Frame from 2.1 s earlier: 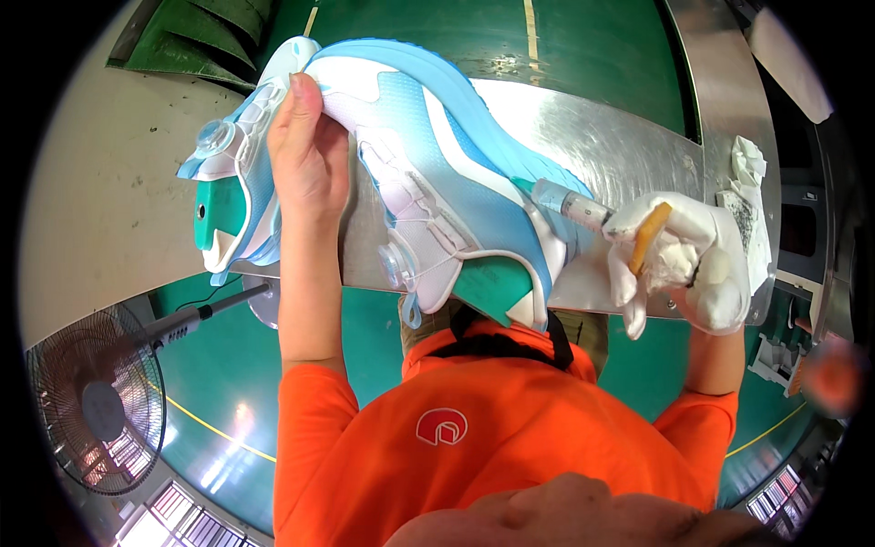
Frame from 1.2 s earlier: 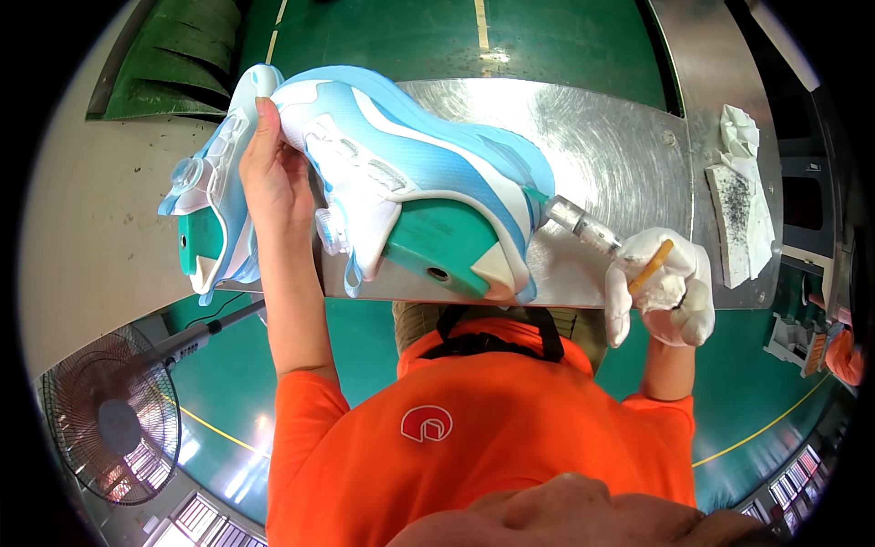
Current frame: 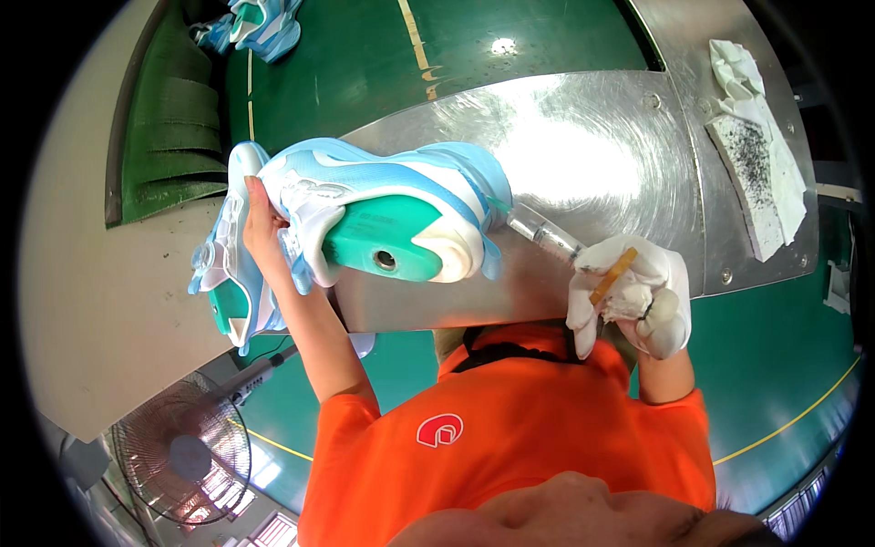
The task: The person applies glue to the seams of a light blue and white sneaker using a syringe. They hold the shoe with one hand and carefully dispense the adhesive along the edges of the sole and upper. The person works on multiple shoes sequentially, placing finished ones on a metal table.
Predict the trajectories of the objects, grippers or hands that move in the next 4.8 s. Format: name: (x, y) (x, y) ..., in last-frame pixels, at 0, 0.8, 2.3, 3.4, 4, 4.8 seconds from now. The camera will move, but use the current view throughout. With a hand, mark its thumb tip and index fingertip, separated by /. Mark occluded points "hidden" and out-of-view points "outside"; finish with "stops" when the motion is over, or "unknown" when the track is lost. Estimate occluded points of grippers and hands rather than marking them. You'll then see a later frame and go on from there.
light blue and white sneaker: (383, 212) (374, 216) (393, 232) (411, 237) (432, 225) (473, 269)
glue syringe with green tip: (547, 235) (548, 217) (536, 197) (536, 235) (681, 196) (604, 200)
left hand: (248, 182)/(278, 166) (265, 194)/(274, 191) (325, 322)/(354, 314) (367, 345)/(392, 334) (413, 254)/(356, 204) (429, 284)/(415, 174)
right hand: (636, 340)/(574, 258) (635, 332)/(569, 240) (592, 306)/(550, 228) (560, 347)/(542, 265) (619, 293)/(665, 218) (568, 315)/(593, 225)

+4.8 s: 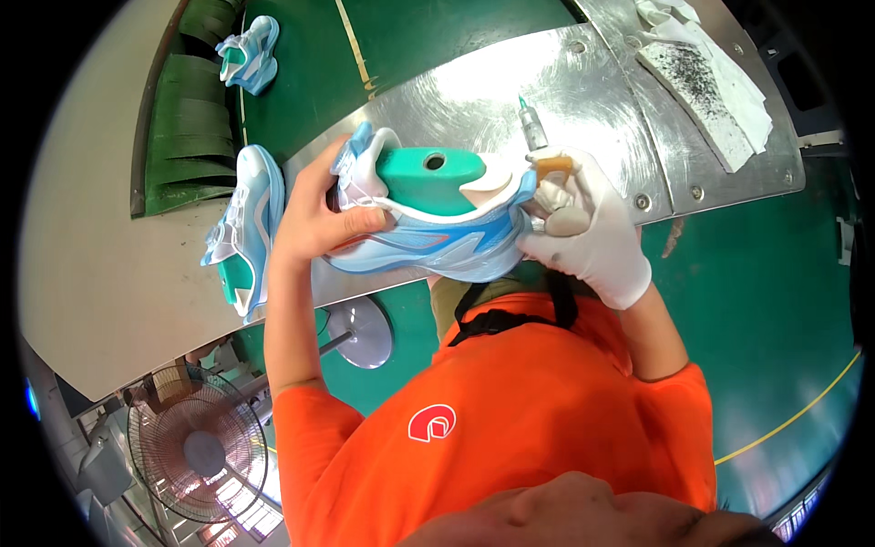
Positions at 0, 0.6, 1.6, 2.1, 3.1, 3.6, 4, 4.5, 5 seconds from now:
light blue and white sneaker: (427, 208) (427, 192) (417, 185) (420, 133) (436, 212) stops
glue syringe with green tip: (533, 131) (522, 126) (528, 105) (680, 92) (560, 237) (542, 243) (542, 244) (554, 248) (562, 249)
left hand: (387, 221)/(377, 144) (387, 189)/(379, 117) (398, 170)/(396, 118) (525, 177)/(499, 114) (468, 314)/(452, 257) (473, 324)/(451, 259) (474, 324)/(450, 260) (473, 329)/(450, 261) (470, 318)/(449, 256)
right hand: (524, 242)/(532, 157) (519, 221)/(519, 148) (512, 201)/(521, 120) (672, 147)/(697, 113) (719, 304)/(621, 262) (688, 288)/(592, 256) (649, 278)/(589, 258) (666, 299)/(607, 262) (695, 297)/(620, 265)

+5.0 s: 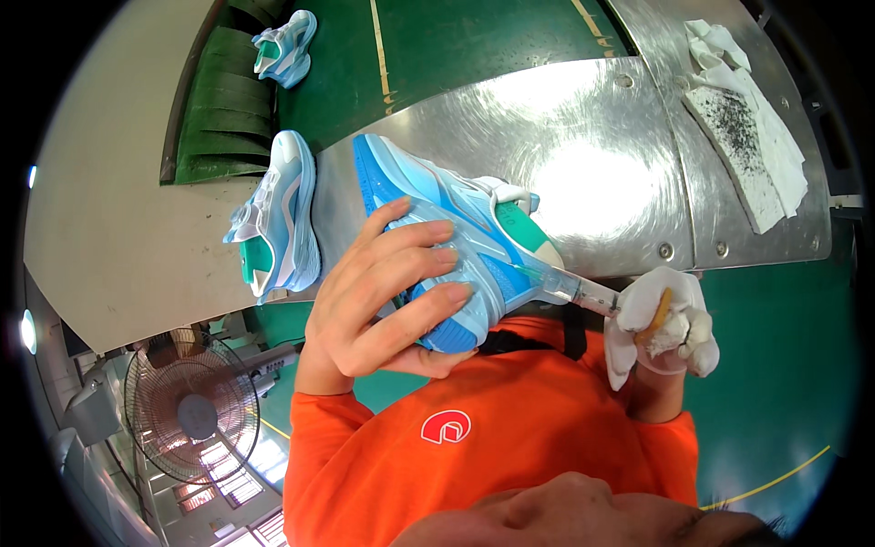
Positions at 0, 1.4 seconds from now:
light blue and white sneaker: (455, 235) (319, 142)
left hand: (476, 344)/(464, 285) (349, 191)/(305, 177)
right hand: (697, 360)/(631, 316) (661, 169)/(700, 137)

